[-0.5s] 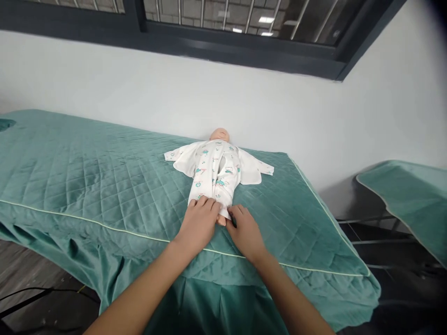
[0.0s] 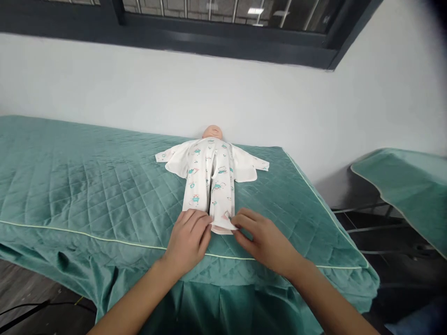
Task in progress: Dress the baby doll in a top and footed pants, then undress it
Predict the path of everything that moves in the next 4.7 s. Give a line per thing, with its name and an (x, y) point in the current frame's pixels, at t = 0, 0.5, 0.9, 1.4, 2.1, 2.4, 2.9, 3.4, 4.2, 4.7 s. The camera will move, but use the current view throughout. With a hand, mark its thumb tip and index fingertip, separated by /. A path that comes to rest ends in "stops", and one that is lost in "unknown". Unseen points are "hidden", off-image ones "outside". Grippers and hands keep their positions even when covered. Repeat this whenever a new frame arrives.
white printed baby pants: (209, 183) (206, 179) (206, 178) (208, 187) (213, 187) (211, 186) (209, 190) (211, 193) stops
white printed baby top: (180, 159) (180, 159) (180, 159) (180, 159) (180, 159) (180, 159) (180, 159) (184, 161) (185, 160) (198, 155)
left hand: (209, 226)/(214, 222) (188, 224)/(197, 215) (187, 220)/(192, 216) (177, 196)/(183, 192) (201, 178)/(205, 171) (196, 174)/(196, 176) (190, 188)/(190, 191) (171, 174)/(171, 170) (172, 173)/(167, 174) (188, 165)/(193, 158)
right hand: (234, 229)/(232, 231) (209, 223)/(205, 219) (207, 217)/(202, 219) (240, 189)/(233, 181) (228, 181)/(225, 180) (233, 183)/(229, 182) (232, 188)/(229, 189) (249, 175)/(252, 172) (228, 160)/(226, 161) (223, 138)/(224, 139)

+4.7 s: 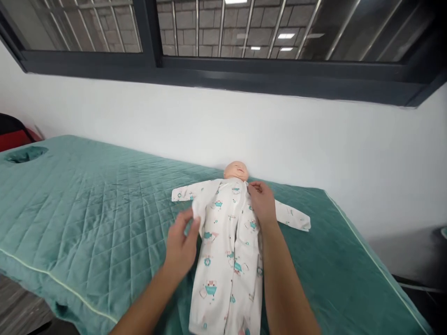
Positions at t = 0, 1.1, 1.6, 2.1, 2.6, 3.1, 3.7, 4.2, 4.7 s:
white printed baby top: (217, 205) (233, 212) (233, 212) stops
left hand: (203, 226)/(209, 215) (232, 177)/(234, 177) (238, 178)/(240, 180) (238, 183)/(239, 183) (238, 183)/(239, 183) (237, 183)/(239, 183) (237, 183)/(236, 184) (237, 187)/(240, 182) (235, 187)/(241, 185)
right hand: (248, 186)/(249, 186) (249, 188)/(244, 185) (246, 188)/(243, 181) (242, 189)/(239, 181) (241, 190)/(240, 183) (241, 189)/(240, 183) (241, 192)/(239, 184) (240, 191)/(238, 186) (244, 190)/(240, 189)

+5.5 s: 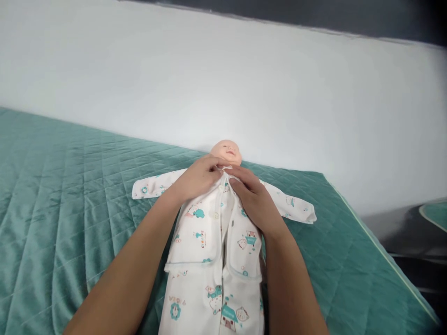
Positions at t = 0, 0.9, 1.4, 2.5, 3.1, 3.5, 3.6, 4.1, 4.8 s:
left hand: (222, 170)/(234, 168) (222, 192)/(221, 193) (231, 190)/(230, 193) (231, 197)/(229, 193) (220, 198)/(226, 192) (216, 199)/(225, 199) (216, 199)/(224, 200) (211, 201)/(220, 202) (222, 222)/(216, 224)
right hand: (233, 179)/(225, 170) (236, 195)/(236, 199) (235, 195)/(234, 194) (224, 207)/(228, 190) (233, 201)/(231, 189) (243, 199)/(238, 196) (240, 200)/(234, 198) (232, 206)/(238, 220) (233, 221)/(242, 238)

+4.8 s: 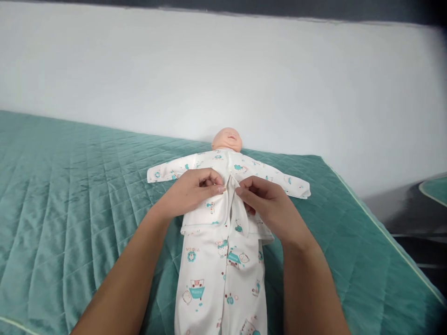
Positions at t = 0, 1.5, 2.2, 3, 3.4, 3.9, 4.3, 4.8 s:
left hand: (227, 188)/(222, 191) (226, 193)/(224, 194) (221, 193)/(227, 189) (211, 175)/(230, 172) (213, 175)/(233, 171) (212, 174)/(229, 167) (211, 174)/(228, 168) (193, 168)/(202, 157)
right hand: (236, 187)/(244, 200) (237, 179)/(234, 189) (234, 179)/(233, 188) (232, 180)/(236, 160) (225, 186)/(235, 160) (229, 181)/(231, 162) (230, 179)/(232, 172) (255, 169)/(253, 163)

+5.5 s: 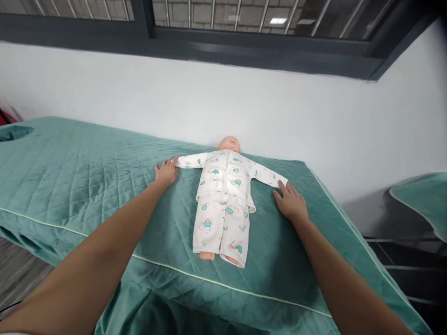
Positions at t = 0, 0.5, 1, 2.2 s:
left hand: (175, 166)/(177, 156) (170, 166)/(173, 159) (171, 165)/(174, 160) (190, 216)/(198, 211)
right hand: (275, 190)/(280, 181) (275, 190)/(280, 181) (281, 199)/(288, 194) (250, 233)/(245, 216)

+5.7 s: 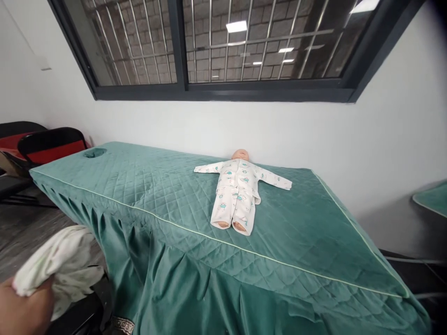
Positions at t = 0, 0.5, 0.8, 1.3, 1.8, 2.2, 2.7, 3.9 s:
crumpled cream baby garment: hidden (211, 263) (255, 240) (302, 216) (305, 214) stops

